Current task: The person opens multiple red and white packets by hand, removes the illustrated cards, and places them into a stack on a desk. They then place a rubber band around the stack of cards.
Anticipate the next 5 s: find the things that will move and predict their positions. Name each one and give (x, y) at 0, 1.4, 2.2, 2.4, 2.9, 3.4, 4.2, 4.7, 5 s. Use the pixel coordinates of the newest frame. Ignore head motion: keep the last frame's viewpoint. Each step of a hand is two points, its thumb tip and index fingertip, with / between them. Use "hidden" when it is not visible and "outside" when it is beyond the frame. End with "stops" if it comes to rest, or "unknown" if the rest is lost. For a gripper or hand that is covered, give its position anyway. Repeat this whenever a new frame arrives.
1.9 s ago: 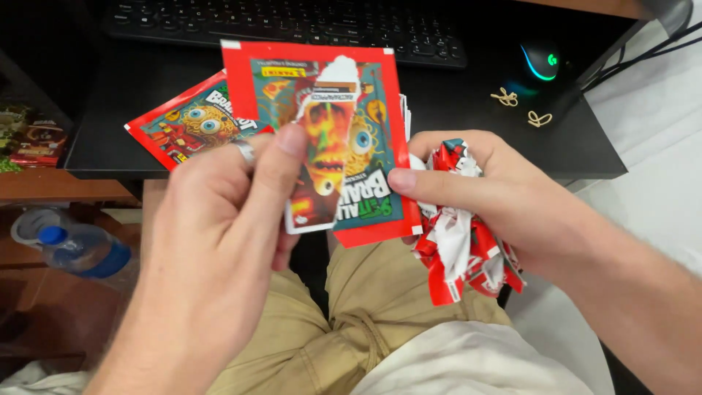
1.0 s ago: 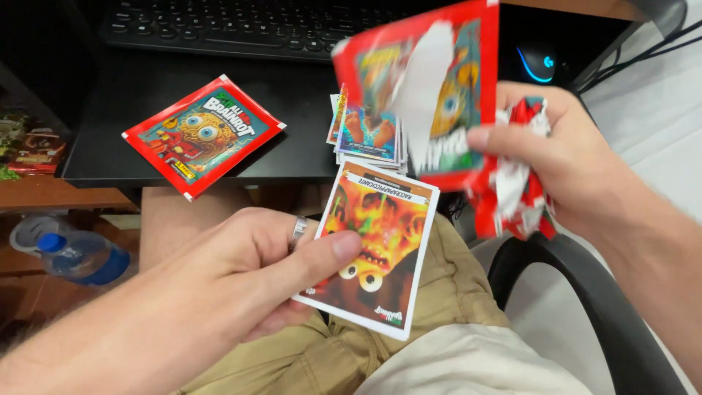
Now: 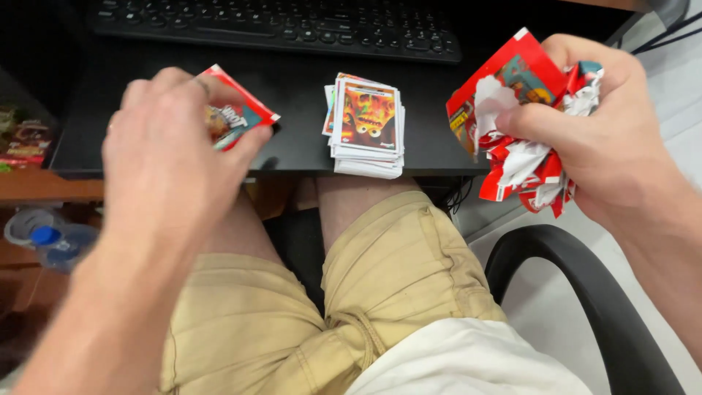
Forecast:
bunch of crumpled red and white wrappers: (540, 154) (450, 200) (430, 216) (421, 251) (465, 303) (461, 212) (480, 168) (549, 122) (525, 143)
red sticker packet: (225, 112) (163, 78) (336, 230) (326, 251) (349, 276) (327, 139) (352, 111) (488, 73) (468, 120)
cards with screaming orange face illustration: hidden hidden hidden hidden (383, 247) (338, 187) (326, 196) (370, 119) (354, 108)
left hand: (263, 133)/(237, 110) (170, 63)/(152, 65) (356, 201)/(358, 215) (316, 182)/(321, 198) (341, 160)/(341, 174) (331, 159)/(283, 274) (303, 180)/(246, 274) (377, 110)/(301, 166) (353, 102)/(305, 125)
right hand: (495, 118)/(560, 113) (389, 176)/(412, 152) (365, 212)/(368, 219) (346, 234)/(357, 242) (385, 241)/(362, 261) (394, 159)/(427, 176) (429, 124)/(455, 138) (526, 89)/(552, 86) (487, 118)/(505, 97)

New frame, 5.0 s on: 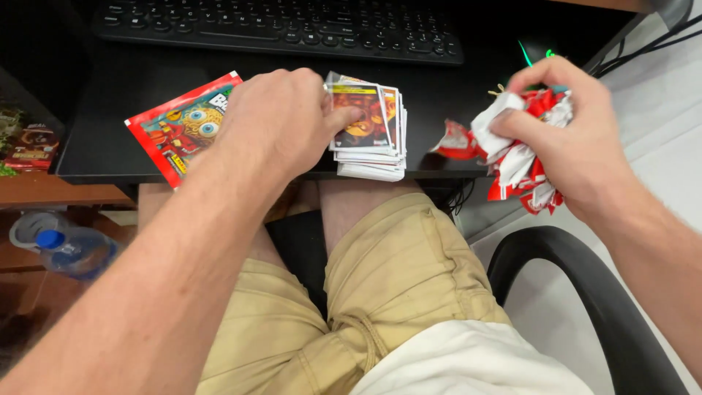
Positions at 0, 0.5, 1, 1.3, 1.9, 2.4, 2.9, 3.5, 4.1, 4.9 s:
bunch of crumpled red and white wrappers: (532, 148) (500, 188) (451, 226) (445, 240) (442, 224) (441, 254) (491, 296) (449, 254) (499, 149) (527, 173)
red sticker packet: (477, 129) (428, 159) (396, 196) hidden hidden hidden hidden hidden hidden hidden
red sticker packet: (184, 126) (184, 126) (215, 123) (223, 119) (318, 227) (323, 263) (364, 287) (378, 228) (372, 97) (551, 94)
cards with dark creature on blue background: hidden hidden hidden hidden hidden hidden (408, 262) (387, 228) (357, 178) (367, 113)
left hand: (358, 108)/(310, 131) (382, 134)/(372, 162) (211, 155)/(214, 148) (211, 152)/(207, 156) (321, 198)/(313, 197) (311, 193)/(316, 206) (369, 166)/(361, 186) (341, 165)/(311, 231) (318, 152)/(309, 271) (363, 98)/(324, 121)
right hand: (493, 123)/(511, 102) (419, 190)/(415, 156) (433, 238)/(376, 129) (366, 243)/(402, 242) (392, 204)/(344, 174) (363, 251)/(360, 255) (404, 234)/(387, 275) (414, 191)/(387, 220) (431, 109)/(465, 116) (517, 98)/(558, 78)

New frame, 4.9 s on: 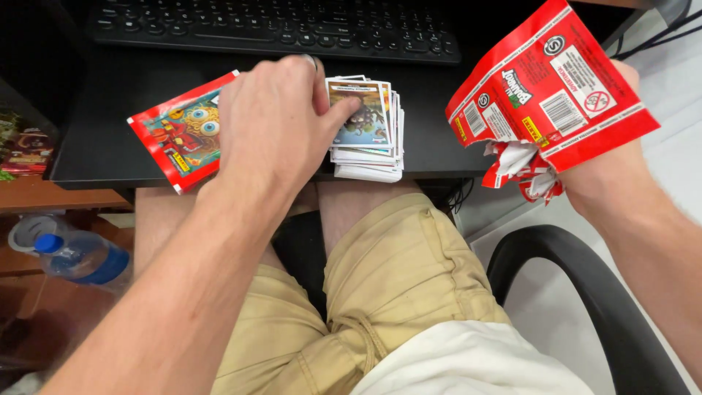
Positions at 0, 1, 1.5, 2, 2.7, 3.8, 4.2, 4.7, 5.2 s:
bunch of crumpled red and white wrappers: (524, 173) (461, 193) (403, 247) (424, 251) (427, 225) (462, 282) (469, 222) (464, 186) (526, 154)
red sticker packet: (548, 93) (455, 215) (389, 295) (414, 296) (420, 268) hidden hidden hidden hidden
red sticker packet: (192, 129) (192, 129) (208, 124) (176, 73) (318, 214) (353, 220) (303, 123) (303, 117) (246, 119)
cards with orange pastry character: hidden hidden hidden hidden hidden (396, 251) (331, 171) (324, 161) (287, 153)
left hand: (356, 99)/(316, 122) (209, 154)/(205, 140) (191, 156)/(198, 149) (143, 46)/(145, 50) (341, 191)/(326, 207) (356, 174)/(306, 195) (310, 152)/(290, 262) (300, 143)/(255, 249) (260, 143)/(244, 251)
right hand: (514, 97)/(555, 76) (422, 185)/(391, 145) (333, 246)/(375, 247) (354, 223)/(411, 251) (368, 204)/(364, 207) (384, 231)/(346, 226) (426, 150)/(421, 159) (403, 157)/(433, 153) (509, 74)/(529, 98)

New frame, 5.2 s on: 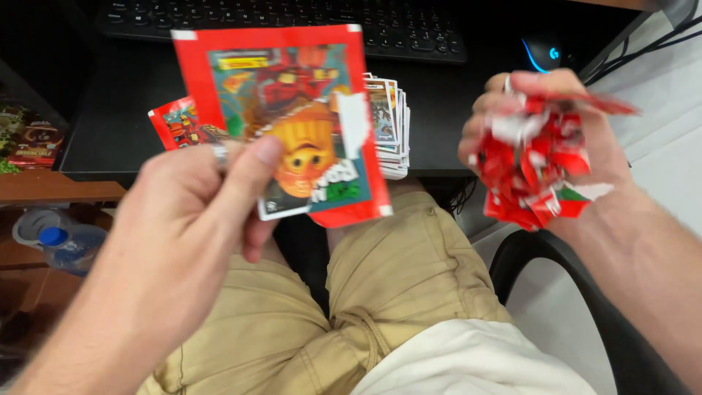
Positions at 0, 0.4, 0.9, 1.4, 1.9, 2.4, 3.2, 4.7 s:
bunch of crumpled red and white wrappers: (532, 159) (454, 232) (495, 160) (541, 149) (518, 178) (426, 243) (396, 275) (388, 265)
red sticker packet: (287, 121) (310, 123) (408, 69) (491, 90) (448, 167) (370, 244) (346, 272) hidden
red sticker packet: (192, 126) (192, 126) (192, 126) (192, 126) (240, 117) (233, 118) (224, 111) (191, 75)
cards with orange pastry character: (302, 154) (326, 163) (386, 237) (375, 105) (368, 98) stops
left hand: (273, 143)/(255, 247) (304, 145)/(274, 260) (374, 221)/(318, 297) (360, 103)/(315, 137) (248, 166)/(240, 140) (229, 152)/(229, 151) (215, 155)/(220, 157) (211, 138)/(221, 129)
right hand: (517, 81)/(536, 105) (397, 182)/(406, 188) (461, 109)/(478, 117) (507, 105)/(536, 116) (463, 151)/(500, 158) (379, 243)/(404, 235) (351, 287)/(381, 270) (320, 250)/(372, 258)

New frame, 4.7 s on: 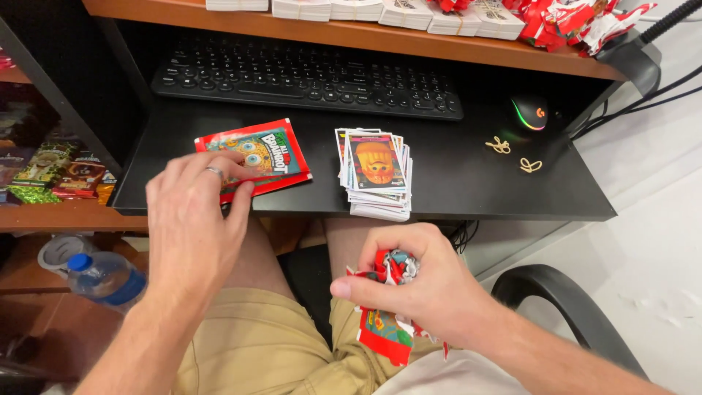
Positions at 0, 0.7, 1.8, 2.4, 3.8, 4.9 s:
bunch of crumpled red and white wrappers: (389, 298) (435, 284) (463, 298) (409, 316) (446, 237) (479, 227)
red sticker packet: (252, 156) (233, 145) (317, 313) (345, 267) (318, 224) (402, 219)
cards with blue striped character: hidden hidden (358, 292) hidden (309, 257) (298, 127)
left hand: (244, 187)/(253, 180) (212, 145)/(220, 149) (289, 222)/(287, 255) (363, 261)/(310, 314) (283, 255)/(235, 350) (285, 119)/(270, 206)
right hand: (332, 284)/(375, 292) (380, 267)/(335, 177) (380, 236)/(329, 235) (349, 276)/(362, 290) (404, 196)/(419, 215) (435, 207)/(417, 176)

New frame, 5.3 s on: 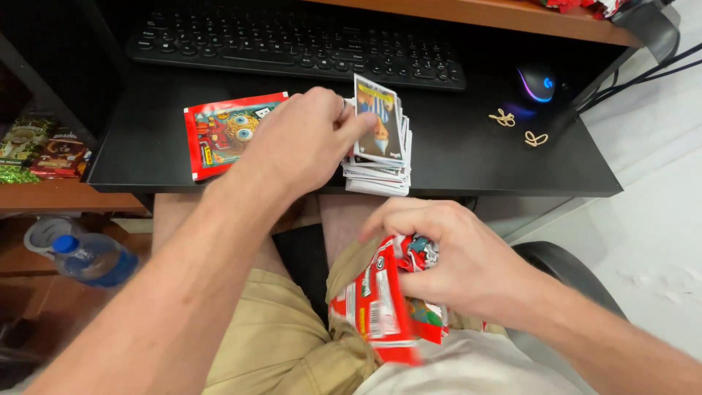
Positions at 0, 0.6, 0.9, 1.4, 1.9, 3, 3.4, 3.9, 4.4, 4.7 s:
bunch of crumpled red and white wrappers: (419, 280) (416, 281) (407, 288) (397, 282) (424, 281) (427, 277) (534, 330) (436, 285) (491, 178) (523, 152)
red sticker packet: (375, 302) (368, 276) (377, 271) hidden hidden hidden hidden hidden hidden hidden
red sticker packet: (233, 134) (233, 134) (255, 139) (259, 138) (249, 122) (303, 249) (369, 287) (353, 203) (385, 96) (442, 109)
cards with beige illustration: hidden hidden hidden hidden hidden (328, 220) (435, 253) (356, 264) (362, 190) (406, 231)
left hand: (372, 116)/(323, 149) (243, 175)/(243, 146) (243, 174)/(240, 162) (215, 171)/(233, 158) (215, 123)/(202, 116) (262, 180)/(272, 199) (333, 161)/(327, 168) (357, 239)/(301, 305) (318, 164)/(301, 298) (380, 195)/(326, 279)
right hand: (408, 275)/(420, 264) (362, 269)/(354, 254) (352, 300)/(375, 284) (382, 272)/(377, 240) (367, 257)/(416, 273) (363, 245)/(371, 248) (391, 216)/(384, 217) (365, 251)/(370, 259) (440, 135)/(458, 131) (483, 99)/(517, 111)

